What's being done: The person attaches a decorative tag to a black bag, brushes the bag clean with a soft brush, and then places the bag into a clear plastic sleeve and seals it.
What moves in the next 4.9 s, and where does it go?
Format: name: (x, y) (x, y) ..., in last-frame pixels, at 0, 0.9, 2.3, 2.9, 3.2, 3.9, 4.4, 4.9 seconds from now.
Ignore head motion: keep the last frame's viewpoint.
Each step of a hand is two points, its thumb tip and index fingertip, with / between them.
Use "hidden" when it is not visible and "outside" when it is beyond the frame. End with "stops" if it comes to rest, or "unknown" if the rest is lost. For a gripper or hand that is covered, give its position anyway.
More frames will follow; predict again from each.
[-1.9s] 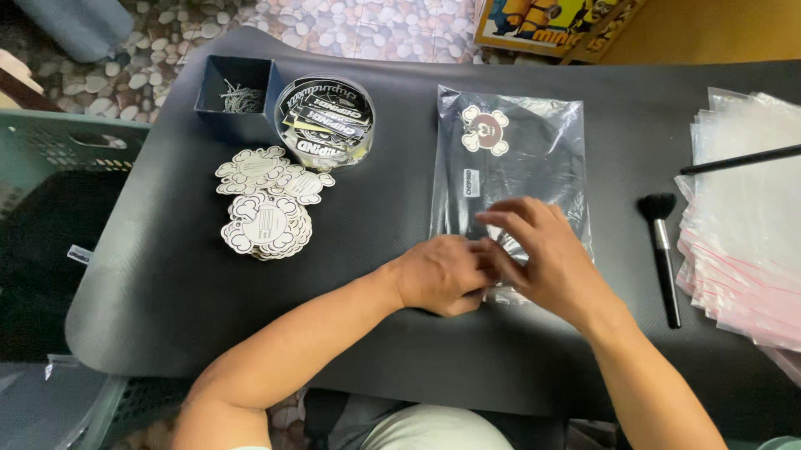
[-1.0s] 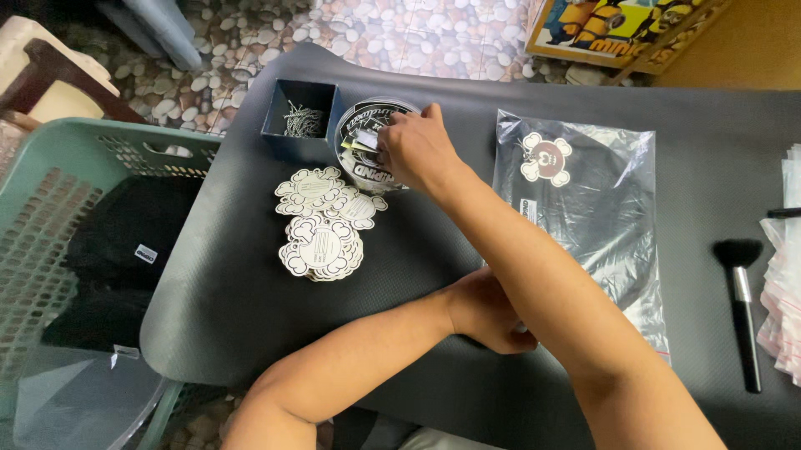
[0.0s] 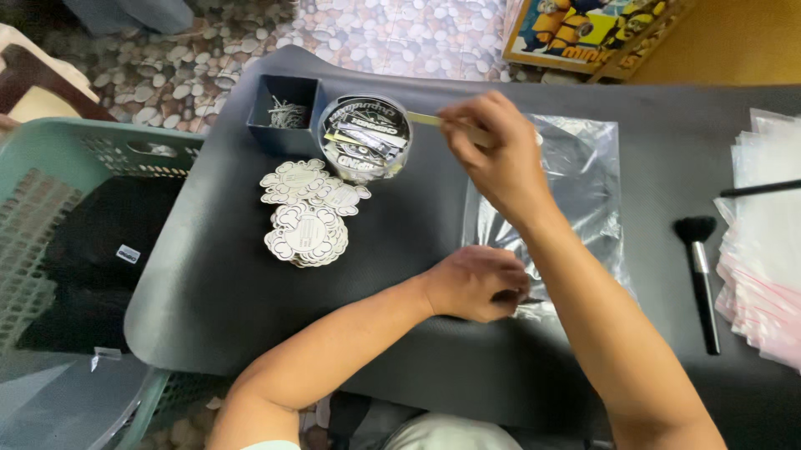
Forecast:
clear zip sleeve containing a tagged black bag: (551, 215) (558, 216) (533, 252) (549, 249) (537, 271) (510, 300) stops
black rectangular CHIPIND sticker: (446, 124) hidden (532, 247) (543, 241) (554, 269) (535, 281) (524, 289) (524, 289)
left hand: (517, 292)/(517, 291) (559, 275)/(563, 269) (520, 203)/(508, 183) (477, 196)/(453, 180) (493, 299)/(452, 293) (476, 187)/(452, 161) (496, 161)/(477, 169) (489, 162)/(470, 166)
right hand: (449, 127)/(445, 119) (523, 238)/(533, 201) (621, 324)/(639, 292) (636, 271)/(641, 242) (618, 208)/(605, 189) (530, 179)/(526, 157) (608, 178)/(605, 194) (602, 200)/(599, 203)

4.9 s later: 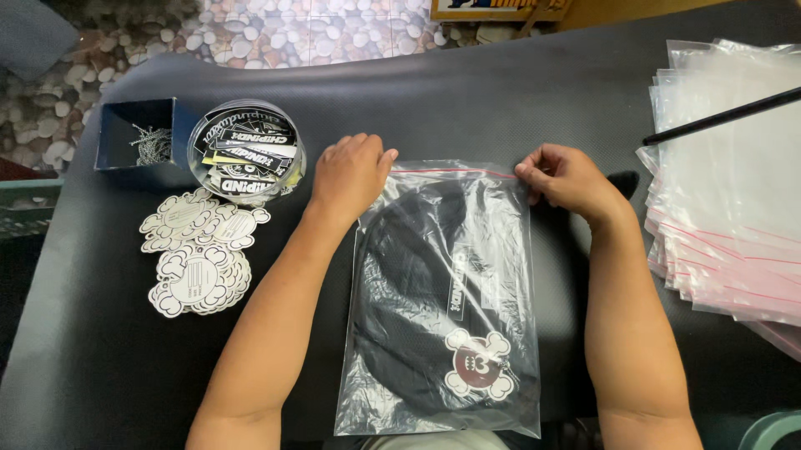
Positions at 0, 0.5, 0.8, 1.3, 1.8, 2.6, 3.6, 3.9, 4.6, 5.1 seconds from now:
left hand: (396, 154)/(378, 162) (454, 160)/(422, 171) (447, 149)/(417, 165) (442, 154)/(431, 166) (434, 161)/(434, 166) (437, 161)/(435, 168) (435, 161)/(432, 167) (437, 162)/(439, 164) (432, 159)/(434, 164) (436, 157)/(439, 158)
right hand: (522, 174)/(521, 177) (519, 174)/(515, 164) (523, 161)/(522, 148) (499, 169)/(500, 141) (488, 166)/(488, 152) (487, 170)/(489, 158) (504, 149)/(508, 162) (512, 150)/(512, 161) (505, 151)/(507, 160) (509, 150)/(508, 153)

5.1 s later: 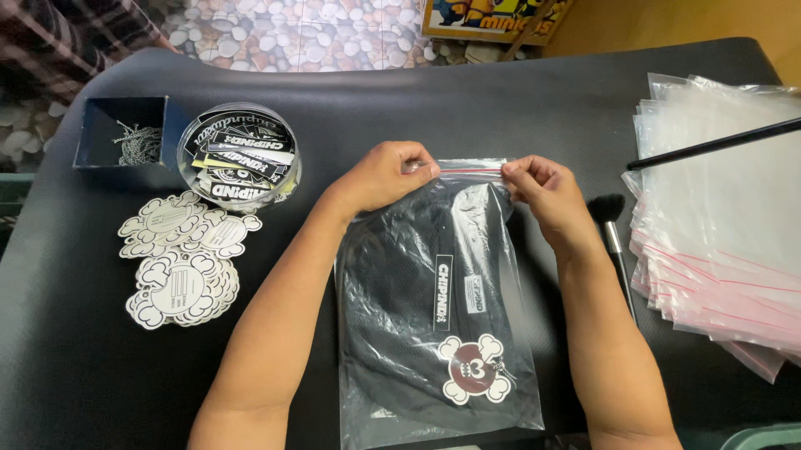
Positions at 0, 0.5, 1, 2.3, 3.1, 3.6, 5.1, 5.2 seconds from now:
left hand: (434, 172)/(437, 172) (434, 172)/(438, 173) (437, 172)/(441, 173) (442, 176)/(445, 175) (440, 176)/(441, 175) (441, 177)/(438, 176) (457, 174)/(455, 176) (457, 176)/(455, 176)
right hand: (504, 168)/(503, 171) (501, 169)/(500, 172) (498, 170)/(496, 170) (480, 175)/(480, 173) (488, 176)/(486, 173) (485, 178)/(482, 173) stops

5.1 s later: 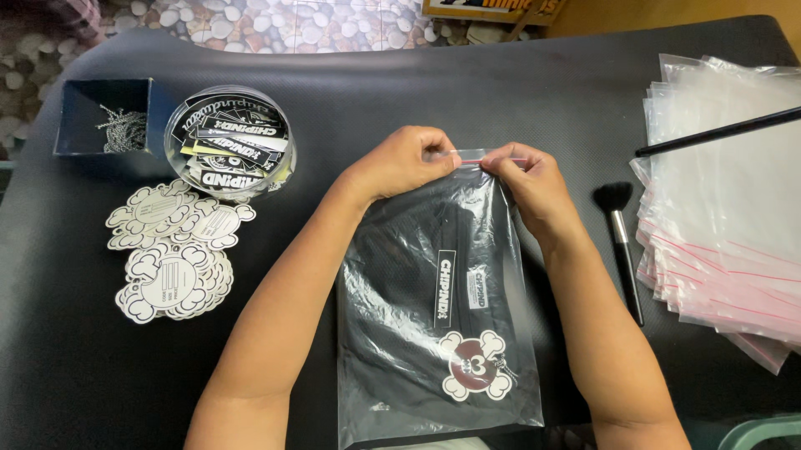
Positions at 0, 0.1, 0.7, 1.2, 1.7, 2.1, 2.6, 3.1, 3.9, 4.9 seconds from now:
black rectangular CHIPIND sticker: (444, 289) (445, 289) (443, 288) (442, 288) (444, 288) (451, 283) (457, 272) stops
left hand: (458, 162)/(456, 164) (458, 164)/(456, 164) (457, 162)/(446, 168) (470, 163)/(462, 162) (470, 163)/(465, 161) (431, 156)/(412, 164) (371, 153)/(375, 154) (365, 152)/(371, 146) (356, 144)/(373, 131) (369, 147)/(374, 131)
right hand: (487, 165)/(481, 160) (486, 166)/(481, 160) (483, 164)/(477, 159) (476, 163)/(474, 160) (476, 163)/(471, 155) (491, 162)/(489, 156) (518, 169)/(512, 161) (529, 171)/(522, 156) (534, 171)/(533, 159) (533, 170)/(534, 160)

